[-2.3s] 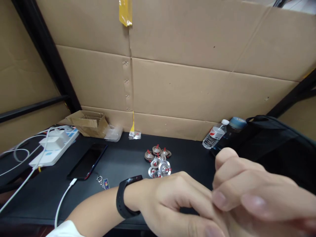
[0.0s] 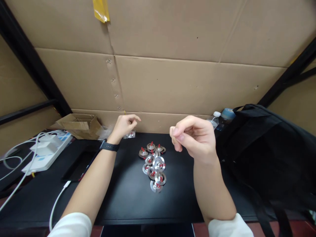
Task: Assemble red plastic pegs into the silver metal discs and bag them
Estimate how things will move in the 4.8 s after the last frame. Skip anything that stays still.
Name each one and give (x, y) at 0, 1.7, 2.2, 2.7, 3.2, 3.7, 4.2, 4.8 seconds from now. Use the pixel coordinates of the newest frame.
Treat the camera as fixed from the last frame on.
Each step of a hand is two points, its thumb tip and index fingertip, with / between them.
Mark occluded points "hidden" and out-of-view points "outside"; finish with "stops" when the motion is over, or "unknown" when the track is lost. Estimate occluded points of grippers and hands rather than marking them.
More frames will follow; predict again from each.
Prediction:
small clear plastic bag: (130, 135) (135, 138) (136, 137) (141, 139) (153, 145) (154, 145) (155, 127) (155, 119)
left hand: (136, 121)/(140, 121) (132, 141)/(133, 139) (134, 135)/(136, 134) (141, 133)/(142, 133) (152, 139)/(155, 139) (153, 139)/(156, 139) (154, 128)/(153, 126) (151, 120)/(148, 117)

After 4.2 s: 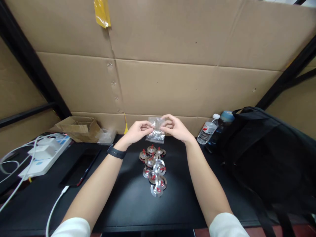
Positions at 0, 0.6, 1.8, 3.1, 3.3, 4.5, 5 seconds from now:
small clear plastic bag: (156, 130) (156, 122) (152, 117) hidden hidden hidden hidden
silver metal disc: (143, 156) (143, 156) (143, 156) (142, 156) (147, 137) (155, 152) (176, 146)
red plastic peg: hidden hidden hidden (142, 153) (145, 136) (151, 153) (129, 147)
left hand: (155, 130)/(154, 129) (152, 123)/(149, 120) (149, 124)/(156, 123) (124, 124)/(124, 124) (140, 137)/(143, 136) (150, 151)/(151, 151) (132, 148)/(133, 146)
right hand: (161, 129)/(161, 121) (163, 123)/(167, 116) (165, 124)/(164, 109) (145, 150)/(140, 154) (148, 135)/(148, 134) (150, 158)/(150, 146) (173, 147)/(175, 143)

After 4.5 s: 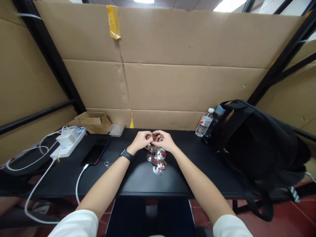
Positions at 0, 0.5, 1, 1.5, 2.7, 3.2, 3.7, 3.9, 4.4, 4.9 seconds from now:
silver metal disc: (157, 138) (175, 137) (174, 137) (173, 138) hidden hidden hidden hidden hidden hidden
silver metal disc: hidden hidden (151, 147) (154, 145) (172, 139) (172, 139) (172, 139) (172, 139) (172, 139) hidden
silver metal disc: hidden hidden hidden hidden (143, 143) (145, 143) (150, 141) (157, 143) (158, 141) (163, 137)
red plastic peg: (153, 138) (135, 136) (131, 137) (131, 137) (131, 137) (131, 137) (131, 137) (131, 137) (131, 137) hidden
red plastic peg: hidden hidden hidden hidden (143, 140) (145, 141) (149, 138) (154, 139) (155, 138) (147, 134)
left hand: (152, 138)/(153, 139) (136, 138)/(138, 137) (147, 146)/(149, 148) (142, 141)/(143, 143) (139, 140)/(141, 137) (145, 142)/(146, 142) (149, 139)/(150, 139) (153, 142)/(155, 142) (154, 139)/(155, 137) (145, 135)/(145, 135)
right hand: (152, 144)/(152, 134) (173, 138)/(174, 135) (165, 138)/(163, 135) (156, 143)/(152, 143) (172, 138)/(173, 136) (172, 140)/(172, 137) (159, 143)/(158, 136) (152, 149)/(152, 140) (153, 145)/(154, 135) (157, 140)/(159, 133)

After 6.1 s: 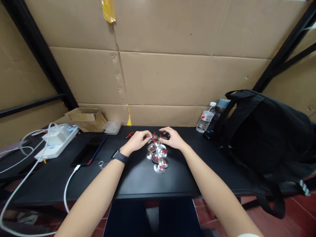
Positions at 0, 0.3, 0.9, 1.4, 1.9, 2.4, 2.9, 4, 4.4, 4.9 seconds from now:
silver metal disc: (152, 140) (158, 137) (174, 134) (174, 134) hidden hidden hidden hidden hidden hidden
silver metal disc: (152, 148) (152, 148) (152, 148) (152, 148) (160, 137) (160, 137) (170, 130) (173, 135) (175, 137) hidden
red plastic peg: hidden hidden hidden hidden (155, 139) (155, 136) (133, 130) (135, 137) hidden hidden
left hand: (150, 138)/(152, 139) (155, 136)/(155, 136) (139, 138)/(140, 136) (152, 148)/(153, 150) (155, 141)/(154, 142) (156, 137)/(154, 134) (134, 131)/(133, 129) (135, 139)/(137, 137) (137, 141)/(138, 138) (151, 141)/(152, 142)
right hand: (160, 140)/(159, 131) (153, 142)/(152, 130) (174, 136)/(174, 132) (174, 138)/(172, 134) (158, 143)/(156, 133) (153, 143)/(154, 131) (167, 134)/(167, 128) (172, 138)/(171, 134) (157, 141)/(152, 138) (157, 137)/(157, 136)

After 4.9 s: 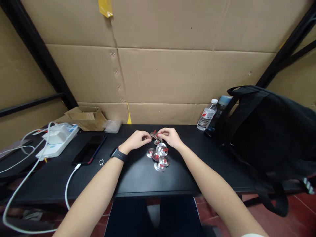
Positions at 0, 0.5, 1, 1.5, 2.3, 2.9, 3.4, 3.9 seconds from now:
silver metal disc: (155, 136) (160, 135) (162, 135) (175, 134) (175, 134) (175, 134) (175, 134) hidden
silver metal disc: (150, 153) (150, 153) (150, 153) (150, 153) (150, 152) (158, 139) (160, 135) (171, 129)
red plastic peg: hidden hidden hidden (150, 153) (151, 149) (155, 135) (154, 133) (135, 132)
left hand: (151, 140)/(152, 140) (155, 135)/(155, 136) (151, 132)/(151, 133) (133, 141)/(132, 138) (152, 151)/(152, 151) (154, 134)/(154, 134) (154, 135)/(155, 134) (133, 134)/(132, 135)
right hand: (158, 136)/(158, 135) (156, 136)/(156, 132) (156, 140)/(157, 131) (174, 137)/(174, 132) (172, 135)/(171, 129) (152, 144)/(153, 138) (154, 139)/(153, 133) (169, 133)/(169, 127)

